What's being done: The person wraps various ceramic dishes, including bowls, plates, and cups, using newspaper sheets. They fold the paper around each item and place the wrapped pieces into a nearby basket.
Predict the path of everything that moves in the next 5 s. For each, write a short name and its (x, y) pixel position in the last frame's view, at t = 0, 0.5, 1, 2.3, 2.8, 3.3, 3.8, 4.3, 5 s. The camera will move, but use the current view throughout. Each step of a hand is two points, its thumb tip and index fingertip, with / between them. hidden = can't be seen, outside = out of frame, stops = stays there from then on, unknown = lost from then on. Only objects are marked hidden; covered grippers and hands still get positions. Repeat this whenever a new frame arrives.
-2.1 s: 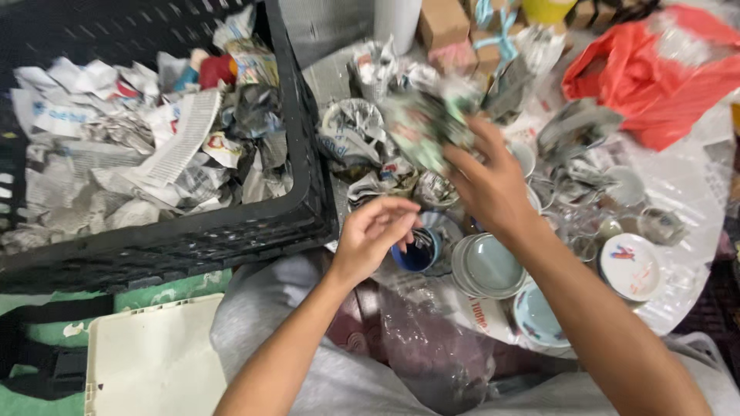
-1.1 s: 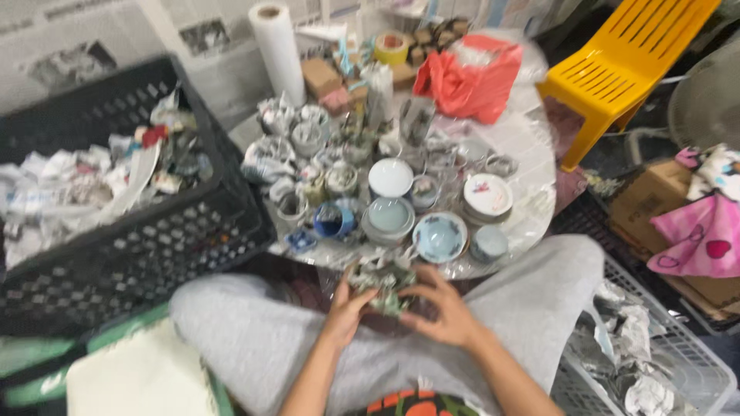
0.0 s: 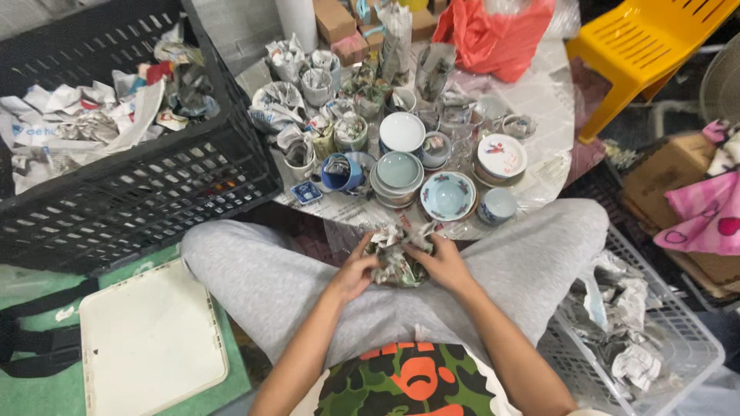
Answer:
crumpled newspaper wrapping: (397, 254) (402, 257) (404, 250) (398, 275) (391, 266) (399, 265) (403, 253) (390, 268) (411, 269)
small glossy black dish: hidden hidden hidden hidden hidden (391, 244) (382, 242) (395, 247) (425, 224)
left hand: (379, 262)/(380, 230) (367, 288)/(379, 229) (360, 258)/(358, 233) (357, 259)/(362, 241) (373, 250)/(377, 233) (366, 249)/(373, 239) (358, 246)/(369, 241) (360, 243)/(376, 241) (376, 250)/(374, 234)
right hand: (407, 249)/(408, 240) (420, 244)/(420, 234) (433, 243)/(437, 227) (418, 245)/(420, 233) (400, 252)/(422, 243) (426, 239)/(422, 234) (438, 231)/(449, 218) (408, 253)/(415, 238) (453, 222)/(451, 217)

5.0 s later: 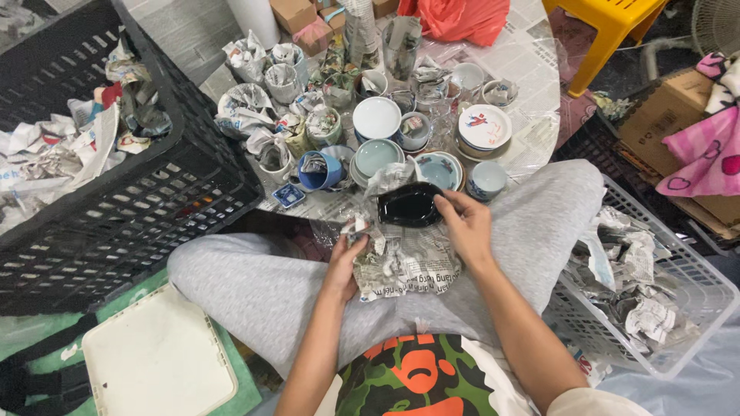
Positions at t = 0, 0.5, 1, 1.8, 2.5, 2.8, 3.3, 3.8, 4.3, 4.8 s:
crumpled newspaper wrapping: (402, 252) (405, 245) (406, 242) (404, 242) (393, 243) (380, 246) (392, 237) (387, 242) (387, 246) (367, 212)
small glossy black dish: (409, 206) (472, 122) (485, 115) stops
left hand: (364, 237)/(362, 221) (380, 244)/(372, 217) (379, 243)/(370, 217) (380, 244)/(372, 217) (358, 231)/(365, 220) (345, 231)/(365, 226) (335, 231)/(352, 222) (336, 256)/(347, 245) (309, 243)/(310, 226) (339, 215)/(336, 206)
right hand: (438, 199)/(436, 194) (494, 131)/(488, 136) (501, 126)/(499, 131) (494, 133)/(503, 132) (434, 215)/(451, 185) (406, 265)/(429, 210) (446, 234)/(440, 227) (451, 223)/(449, 211) (435, 200)/(431, 183) (417, 203)/(474, 139)

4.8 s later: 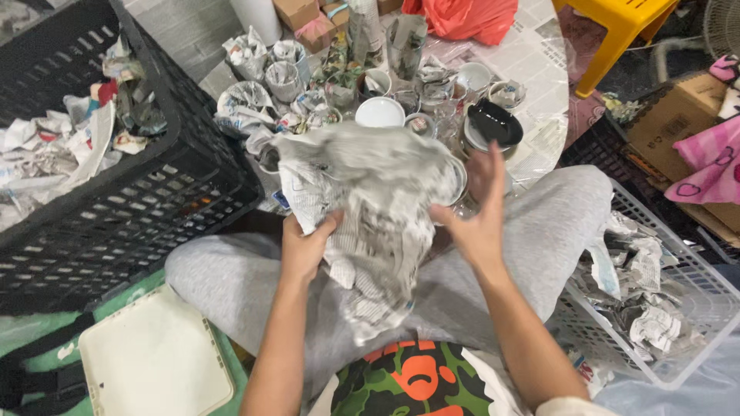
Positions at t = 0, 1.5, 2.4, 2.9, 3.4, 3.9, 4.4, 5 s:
crumpled newspaper wrapping: (368, 214) (420, 248) (407, 271) (394, 285) (388, 288) (391, 306) (382, 258) (383, 258)
left hand: (339, 217)/(336, 207) (341, 287)/(326, 217) (358, 293)/(350, 279) (348, 299)/(351, 282) (328, 307)/(329, 276) (323, 302)/(323, 256) (347, 262)/(347, 246) (375, 270)/(371, 245)
right hand: (419, 209)/(479, 142) (469, 225)/(461, 209) (462, 305)/(427, 244) (438, 299)/(433, 273) (448, 258)/(445, 251) (427, 275)/(431, 267) (438, 261)/(444, 255) (399, 276)/(415, 204)

